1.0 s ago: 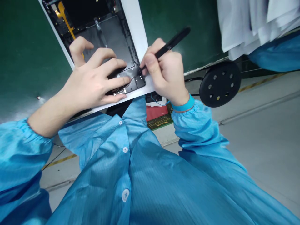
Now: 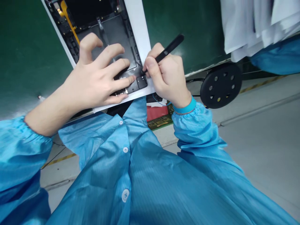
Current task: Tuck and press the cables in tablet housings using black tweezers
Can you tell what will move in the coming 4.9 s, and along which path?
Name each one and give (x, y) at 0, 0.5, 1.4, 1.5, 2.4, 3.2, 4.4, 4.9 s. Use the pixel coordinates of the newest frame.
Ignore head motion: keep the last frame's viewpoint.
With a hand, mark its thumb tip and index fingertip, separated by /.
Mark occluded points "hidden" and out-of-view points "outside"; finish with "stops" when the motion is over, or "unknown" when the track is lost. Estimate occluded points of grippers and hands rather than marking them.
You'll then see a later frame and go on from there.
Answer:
black tweezers: (164, 54) (166, 57) (157, 46) (160, 45) (168, 49) outside (19, 44) (73, 95)
black tablet housing on white sheet: (100, 35) (100, 35) (100, 35) (100, 35) (101, 63) outside outside outside
left hand: (127, 92)/(132, 80) (123, 98)/(131, 80) (119, 101)/(123, 90) (118, 102)/(123, 90) (61, 53)/(76, 66) outside unknown
right hand: (147, 58)/(145, 75) (145, 60)/(140, 77) (136, 56)/(138, 72) (139, 53)/(142, 69) (157, 26)/(155, 61) outside outside/(43, 69) (50, 91)/(89, 97)

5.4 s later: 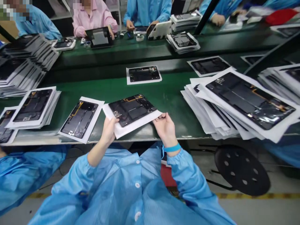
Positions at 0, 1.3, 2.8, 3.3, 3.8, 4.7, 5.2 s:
black tweezers: (160, 117) (156, 110) (206, 116) outside (196, 126) (150, 122) (151, 126)
black tablet housing on white sheet: (133, 109) (133, 120) (133, 113) stops
black tablet housing on white sheet: (144, 74) (144, 74) hidden (272, 88) hidden hidden hidden
left hand: (120, 113)/(119, 112) (117, 124)/(121, 117) unknown
right hand: (164, 109)/(164, 117) (151, 109)/(147, 114) (207, 110)/(192, 118) outside (179, 125)/(171, 131) (144, 122)/(145, 127) (144, 125)/(144, 130)

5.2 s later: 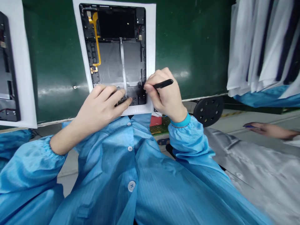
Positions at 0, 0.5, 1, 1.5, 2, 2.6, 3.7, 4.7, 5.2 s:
black tweezers: (159, 85) (156, 90) (153, 91) (152, 89) (145, 91) (161, 78) (164, 86) (183, 76) (129, 81)
black tablet housing on white sheet: (115, 54) (115, 54) (115, 54) (115, 54) (115, 54) (115, 54) (115, 54) (116, 58) (74, 65)
left hand: (123, 105)/(130, 100) (120, 106)/(128, 102) (123, 97)/(123, 101) (122, 106)/(125, 100) (119, 107)/(119, 100) (120, 108)/(130, 99) (125, 107)/(129, 93) (73, 65)/(83, 65) (2, 41)/(16, 58)
right hand: (147, 86)/(143, 92) (141, 92)/(137, 98) (140, 93)/(135, 99) (139, 92)/(136, 99) (133, 93)/(128, 97) (144, 85)/(141, 90) (150, 89)/(144, 94) (188, 64)/(168, 81) (125, 65)/(121, 84)

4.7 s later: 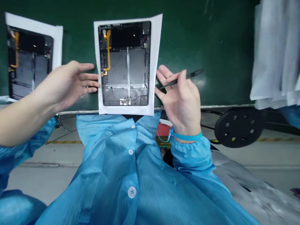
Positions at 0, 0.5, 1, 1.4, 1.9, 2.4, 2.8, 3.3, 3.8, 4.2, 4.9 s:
black tweezers: (180, 79) (121, 80) (113, 79) (158, 84) (160, 77) (157, 55) (175, 46) (149, 71) (157, 82) (160, 87) (154, 90)
black tablet housing on white sheet: (125, 64) (90, 69) (41, 82) (35, 68) stops
black tablet housing on white sheet: hidden outside outside outside outside (117, 36) (126, 66) stops
left hand: (87, 68)/(94, 68) (46, 53)/(52, 63) outside outside outside unknown
right hand: (183, 68)/(166, 84) (115, 66)/(117, 83) (98, 75)/(101, 98) (146, 78)/(135, 89) (150, 68)/(137, 85) (158, 39)/(151, 64) (159, 47)/(146, 67) (135, 75)/(135, 89) (141, 84)/(140, 90) (145, 87)/(144, 92) (139, 91)/(134, 96)

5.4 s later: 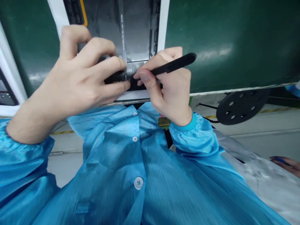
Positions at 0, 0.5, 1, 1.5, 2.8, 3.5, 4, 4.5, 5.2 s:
black tweezers: (166, 67) (175, 47) (174, 58) (172, 56) (180, 50) (180, 89) (179, 77) (221, 66) (184, 58)
left hand: (124, 92)/(125, 81) (121, 97)/(129, 84) (119, 95)/(128, 81) (121, 97)/(128, 84) (124, 98)/(132, 83) (121, 98)/(133, 79) (124, 98)/(133, 79) (122, 99)/(134, 80) (122, 95)/(141, 82)
right hand: (141, 72)/(132, 81) (144, 60)/(141, 74) (140, 71)/(139, 81) (137, 71)/(135, 80) (141, 66)/(139, 78) (145, 88)/(137, 87) (146, 80)/(139, 81) (176, 72)/(154, 80) (149, 70)/(147, 80)

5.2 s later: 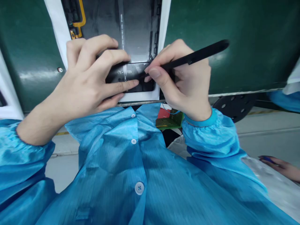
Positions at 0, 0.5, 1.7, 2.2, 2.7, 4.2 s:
black tweezers: (187, 60) (177, 67) (180, 57) (176, 62) (172, 78) (202, 46)
left hand: (121, 96)/(141, 83) (119, 98)/(131, 86) (117, 98)/(131, 84) (116, 97)/(130, 84) (118, 96)/(129, 83) (125, 93)/(136, 79)
right hand: (151, 71)/(148, 81) (142, 77)/(144, 82) (143, 71)/(144, 82) (139, 76)/(140, 84) (136, 86)/(138, 88) (165, 57)/(156, 71)

